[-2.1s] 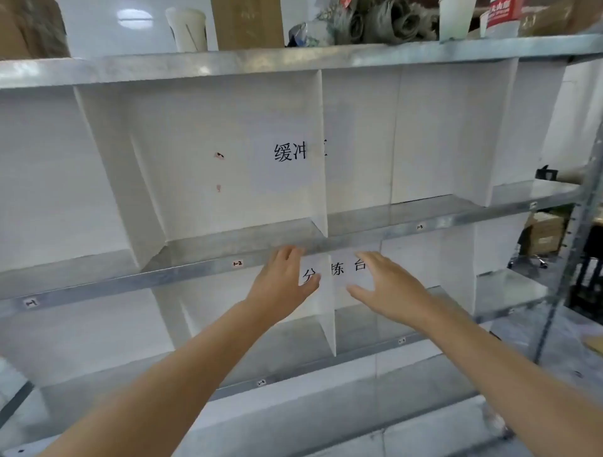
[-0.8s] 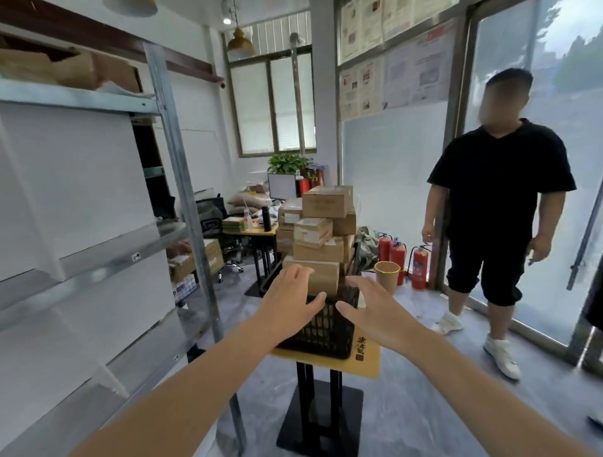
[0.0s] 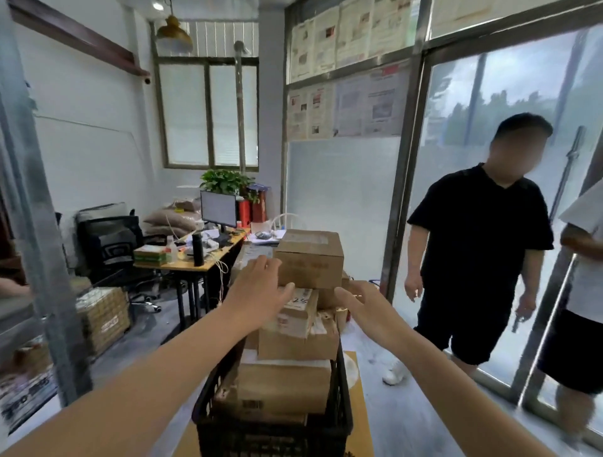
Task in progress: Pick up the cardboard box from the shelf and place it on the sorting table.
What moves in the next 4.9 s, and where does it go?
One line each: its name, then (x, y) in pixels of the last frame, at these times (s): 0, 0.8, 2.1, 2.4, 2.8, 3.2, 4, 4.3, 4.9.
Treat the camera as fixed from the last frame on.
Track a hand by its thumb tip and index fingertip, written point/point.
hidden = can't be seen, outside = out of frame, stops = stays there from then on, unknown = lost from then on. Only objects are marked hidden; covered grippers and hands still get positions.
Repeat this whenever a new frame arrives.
large cardboard box marked 3321: (309, 257) (311, 257) outside hidden hidden hidden hidden hidden hidden
left hand: (294, 280)/(281, 256) (287, 243)/(287, 255) unknown
right hand: (336, 287)/(330, 295) (332, 254)/(330, 266) outside unknown

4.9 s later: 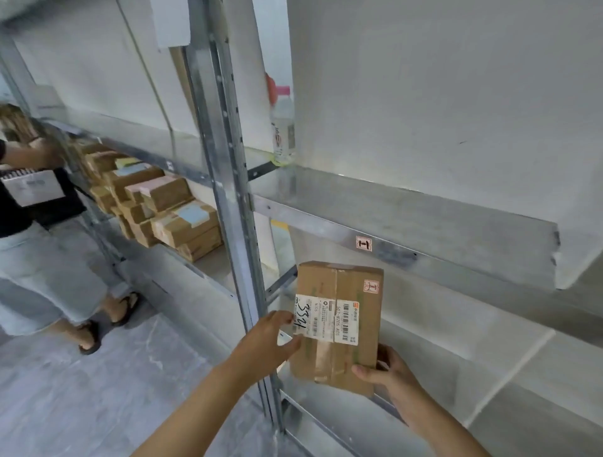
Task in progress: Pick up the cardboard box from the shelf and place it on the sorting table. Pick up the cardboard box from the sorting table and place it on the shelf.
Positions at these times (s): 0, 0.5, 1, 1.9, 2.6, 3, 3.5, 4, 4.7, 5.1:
large cardboard box marked 3321: (336, 326) (312, 286) (313, 293) (307, 296) stops
left hand: (302, 336)/(297, 317) (284, 300)/(286, 281) (283, 311)/(288, 290) (290, 322)/(297, 311) outside unknown
right hand: (350, 377)/(360, 350) (309, 334)/(333, 313) (311, 338)/(337, 316) (333, 359)/(346, 349) outside unknown

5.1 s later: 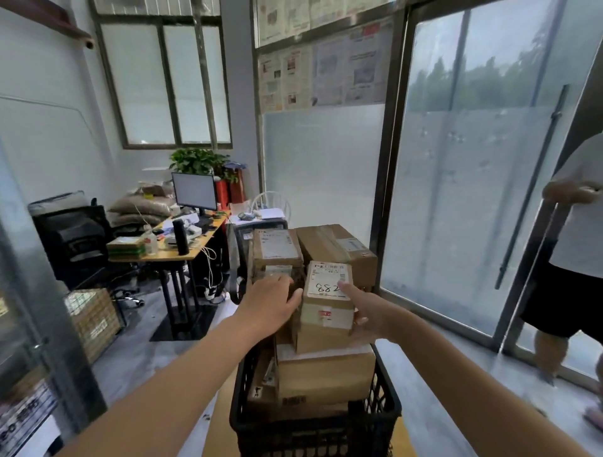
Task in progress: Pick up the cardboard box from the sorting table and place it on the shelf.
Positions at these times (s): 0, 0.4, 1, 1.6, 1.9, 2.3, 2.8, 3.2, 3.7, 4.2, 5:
small cardboard box marked 8825: (327, 298) (328, 294) (300, 301) hidden hidden hidden hidden hidden hidden hidden hidden
left hand: (301, 286)/(293, 282) (308, 285)/(301, 292) (261, 328)/(259, 323) unknown
right hand: (337, 284)/(335, 305) (334, 287)/(336, 301) (321, 319)/(309, 304) unknown

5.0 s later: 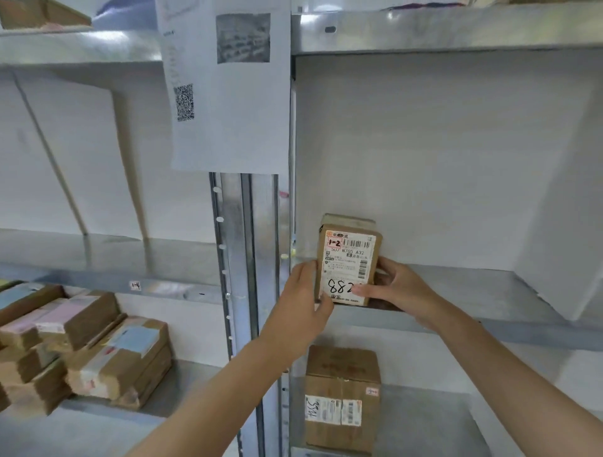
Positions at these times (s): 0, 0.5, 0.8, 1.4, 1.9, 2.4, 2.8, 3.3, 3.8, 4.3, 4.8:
small cardboard box marked 8825: (348, 261) (346, 261) (346, 261) (346, 261) (346, 261) (351, 262) (362, 269) outside outside outside outside
left hand: (328, 289)/(329, 261) (348, 311)/(345, 277) (456, 347)/(448, 315) outside (547, 342)/(519, 309) (347, 291)/(325, 265) (355, 291)/(323, 267) outside outside outside outside
right hand: (351, 293)/(355, 259) (377, 316)/(392, 281) (464, 354)/(468, 319) outside outside/(588, 326) (354, 279)/(392, 238) (375, 297)/(378, 269) outside outside outside outside

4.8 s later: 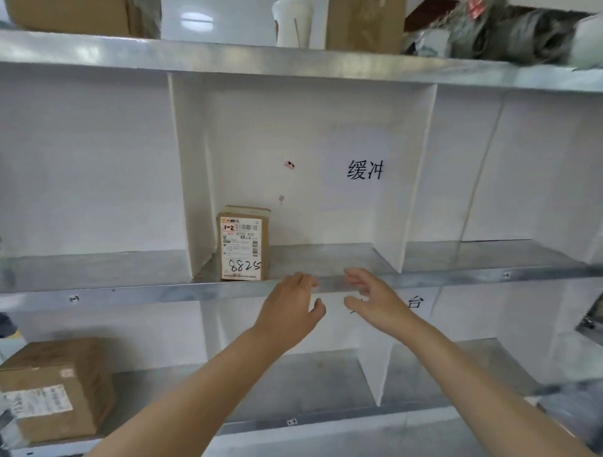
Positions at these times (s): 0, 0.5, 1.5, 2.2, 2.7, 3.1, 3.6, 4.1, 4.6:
left hand: (320, 293)/(316, 278) outside outside outside outside outside outside outside outside
right hand: (344, 301)/(341, 273) outside outside outside outside outside outside outside outside

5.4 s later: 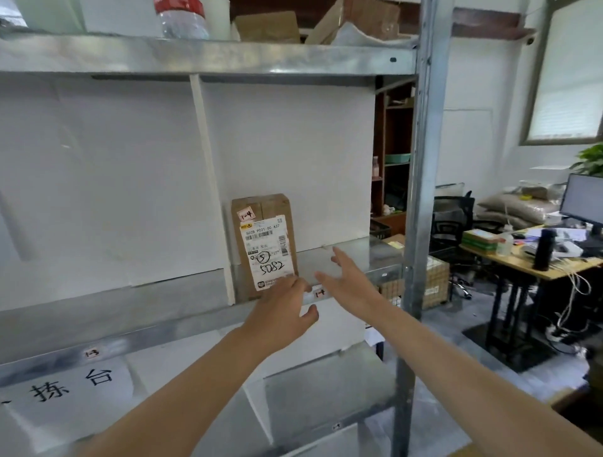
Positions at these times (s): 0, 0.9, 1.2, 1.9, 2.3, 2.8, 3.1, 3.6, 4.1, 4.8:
wide cardboard box labeled 1-3: outside outside outside outside outside (565, 385) (490, 395) (332, 367) (165, 386) (7, 286)
left hand: (317, 300)/(311, 283) outside outside outside outside (508, 391)/(470, 340) (456, 408)/(428, 338) (310, 414)/(286, 340) outside/(88, 382) outside
right hand: (313, 269)/(333, 244) outside outside outside outside outside (576, 400)/(521, 317) (360, 392)/(357, 334) (172, 447)/(201, 370) (18, 319)/(40, 273)

